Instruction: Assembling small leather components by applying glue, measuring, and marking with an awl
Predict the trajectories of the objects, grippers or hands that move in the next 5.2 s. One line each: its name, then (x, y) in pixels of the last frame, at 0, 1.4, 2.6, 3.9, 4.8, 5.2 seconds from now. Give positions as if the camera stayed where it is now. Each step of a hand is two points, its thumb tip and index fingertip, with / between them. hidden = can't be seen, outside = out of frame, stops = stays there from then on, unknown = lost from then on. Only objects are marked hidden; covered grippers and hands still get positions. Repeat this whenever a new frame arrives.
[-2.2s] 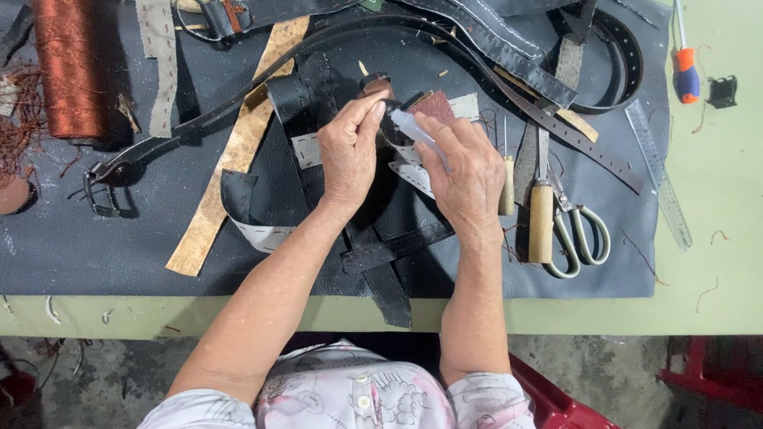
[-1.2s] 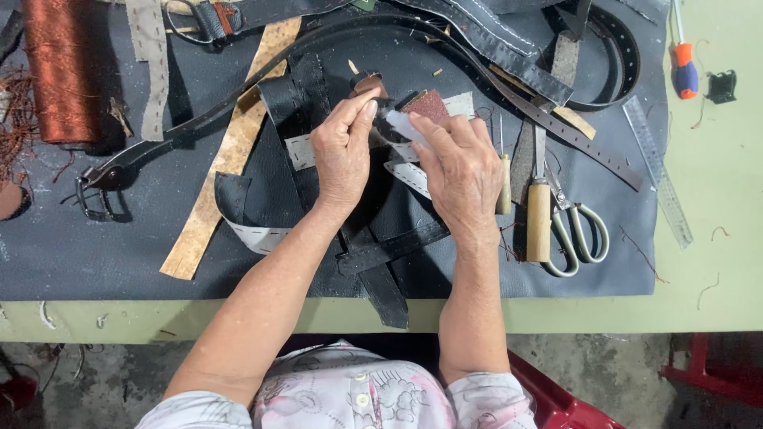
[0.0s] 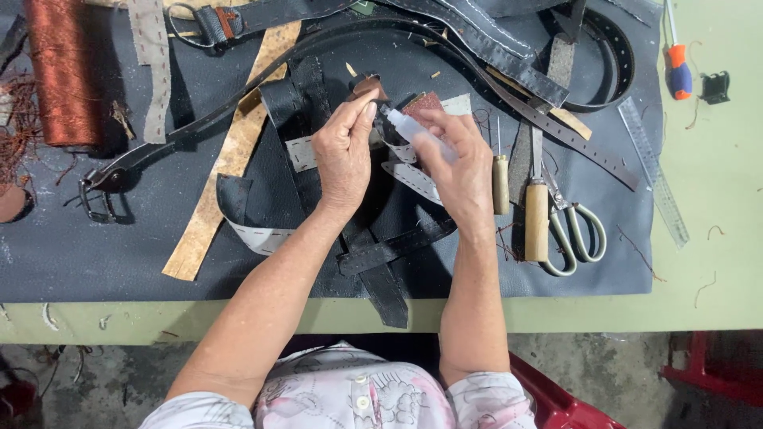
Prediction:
small translucent glue bottle: (415, 131) (410, 135) (442, 105) (532, 114) stops
left hand: (372, 103)/(380, 87) (374, 107)/(382, 91) (359, 99)/(366, 93) (380, 109)/(376, 104) (367, 103)/(366, 99) (396, 121)/(396, 119)
right hand: (415, 137)/(421, 113) (410, 135)/(413, 126) (439, 126)/(443, 103) (521, 118)/(542, 110) (541, 107)/(631, 105) (411, 125)/(409, 131)

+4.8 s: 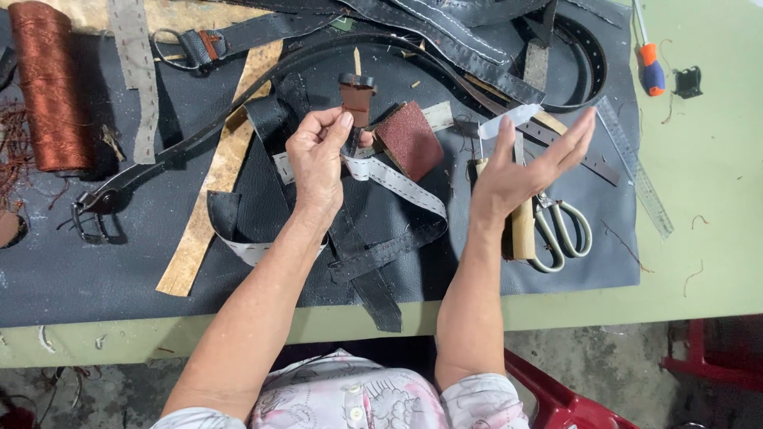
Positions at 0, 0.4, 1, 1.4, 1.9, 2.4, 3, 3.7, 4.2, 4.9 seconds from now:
stitched black and white strap with brown buckle: (402, 185) (389, 179) (394, 181) (395, 182) (394, 184) (393, 183) (389, 188) (388, 191) (381, 193) (392, 202)
left hand: (349, 116)/(348, 111) (378, 131)/(378, 129) (384, 137)/(386, 133) (388, 136)/(390, 131) (392, 146)/(387, 129) (389, 139)/(387, 138) (389, 144)/(389, 144) (378, 132)/(376, 138) (379, 133)/(376, 134) (369, 122)/(369, 120)
right hand: (516, 112)/(599, 106) (392, 135)/(391, 141) (414, 130)/(433, 97) (425, 129)/(422, 104) (404, 138)/(409, 120) (419, 126)/(421, 128) (406, 128)/(409, 125) (387, 133)/(391, 139) (383, 143)/(382, 145) (397, 138)/(388, 126)

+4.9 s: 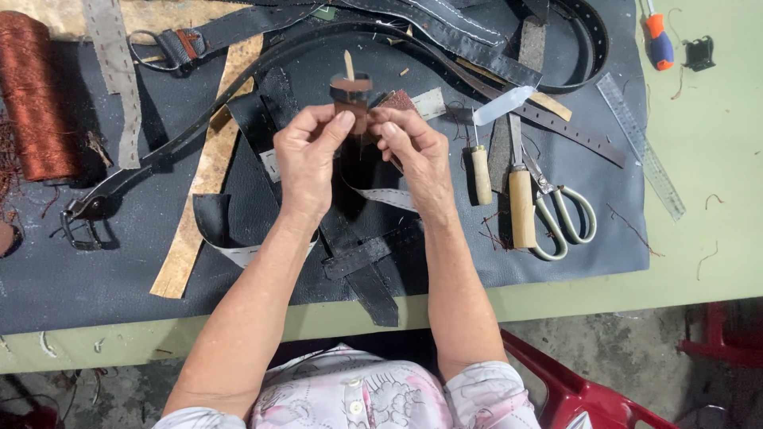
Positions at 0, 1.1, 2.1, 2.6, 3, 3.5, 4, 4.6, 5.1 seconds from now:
stitched black and white strap with brown buckle: (383, 195) (364, 187) (358, 123) (355, 119) (348, 166) (374, 219) (364, 208) (379, 204) (364, 216)
left hand: (354, 115)/(353, 113) (348, 113)/(352, 101) (287, 4)/(297, 9) outside outside (341, 101)/(341, 86) (336, 100)/(343, 91) (319, 118)/(347, 128) (176, 151)/(206, 167)
right hand: (384, 130)/(375, 117) (359, 130)/(360, 119) (368, 155)/(374, 170) (473, 235)/(475, 244) (532, 275)/(538, 245) (463, 220)/(462, 201) (436, 130)/(422, 137) (368, 208)/(368, 206) (511, 231)/(501, 200)

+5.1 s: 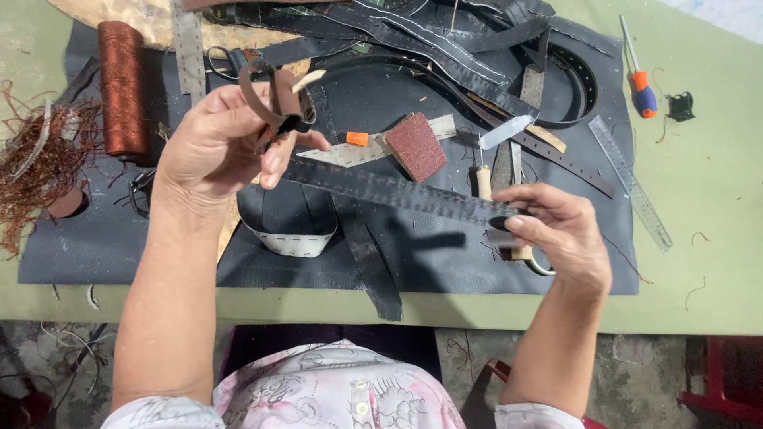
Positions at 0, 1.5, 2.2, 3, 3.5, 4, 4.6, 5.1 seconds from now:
stitched black and white strap with brown buckle: (387, 192) (413, 222) (377, 194) (386, 144) (395, 182) (442, 205) (405, 182) (377, 200)
left hand: (268, 114)/(281, 132) (400, 167)/(400, 128) (396, 152)/(403, 143) (403, 94)/(408, 83) (341, 63)/(367, 36) (395, 176)/(432, 138) (380, 157)/(391, 146) (348, 125)/(360, 120)
right hand: (506, 224)/(499, 199) (431, 171)/(427, 134) (407, 147)/(427, 107) (363, 164)/(366, 161) (481, 231)/(471, 206) (616, 212)/(615, 205) (514, 148)/(511, 107) (437, 116)/(435, 130)

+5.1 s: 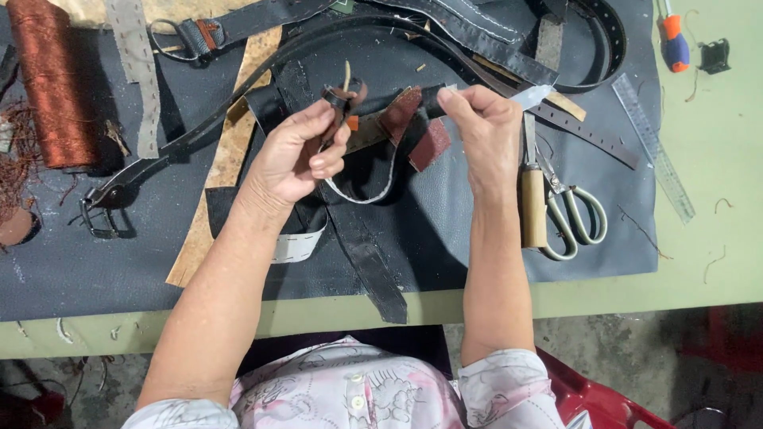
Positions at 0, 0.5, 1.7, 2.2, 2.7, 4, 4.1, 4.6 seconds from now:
stitched black and white strap with brown buckle: (376, 197) (408, 140) (390, 195) (389, 209) stops
left hand: (335, 111)/(350, 104) (243, 67)/(240, 52) (346, 144)/(368, 121) (369, 167)/(392, 149) (375, 174)/(398, 159) (380, 154)/(385, 147) (381, 154)/(385, 146) (386, 159)/(387, 152)
right hand: (441, 91)/(439, 109) (540, 132)/(549, 127) (514, 164)/(502, 159) (422, 137)/(418, 138) (417, 147)/(413, 150) (411, 140)/(402, 137) (404, 137)/(403, 134) (478, 89)/(475, 93)

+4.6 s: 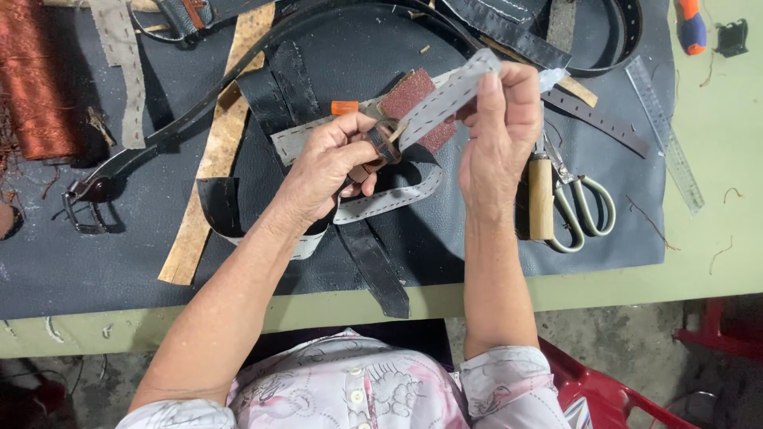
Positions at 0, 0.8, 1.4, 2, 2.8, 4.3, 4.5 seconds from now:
stitched black and white strap with brown buckle: (387, 200) (389, 202) (362, 218) (380, 201) (391, 224) (378, 193) (387, 199)
left hand: (388, 149)/(389, 141) (386, 149)/(373, 155) (384, 148)/(385, 151) (372, 160)/(388, 152) (381, 162)/(385, 156) (345, 103)/(337, 91) (339, 112)/(345, 83)
right hand: (490, 73)/(486, 77) (467, 81)/(465, 87) (371, 193)/(349, 193) (399, 141)/(403, 146) (398, 153)/(406, 158) (441, 151)/(449, 162) (468, 192)/(465, 183)

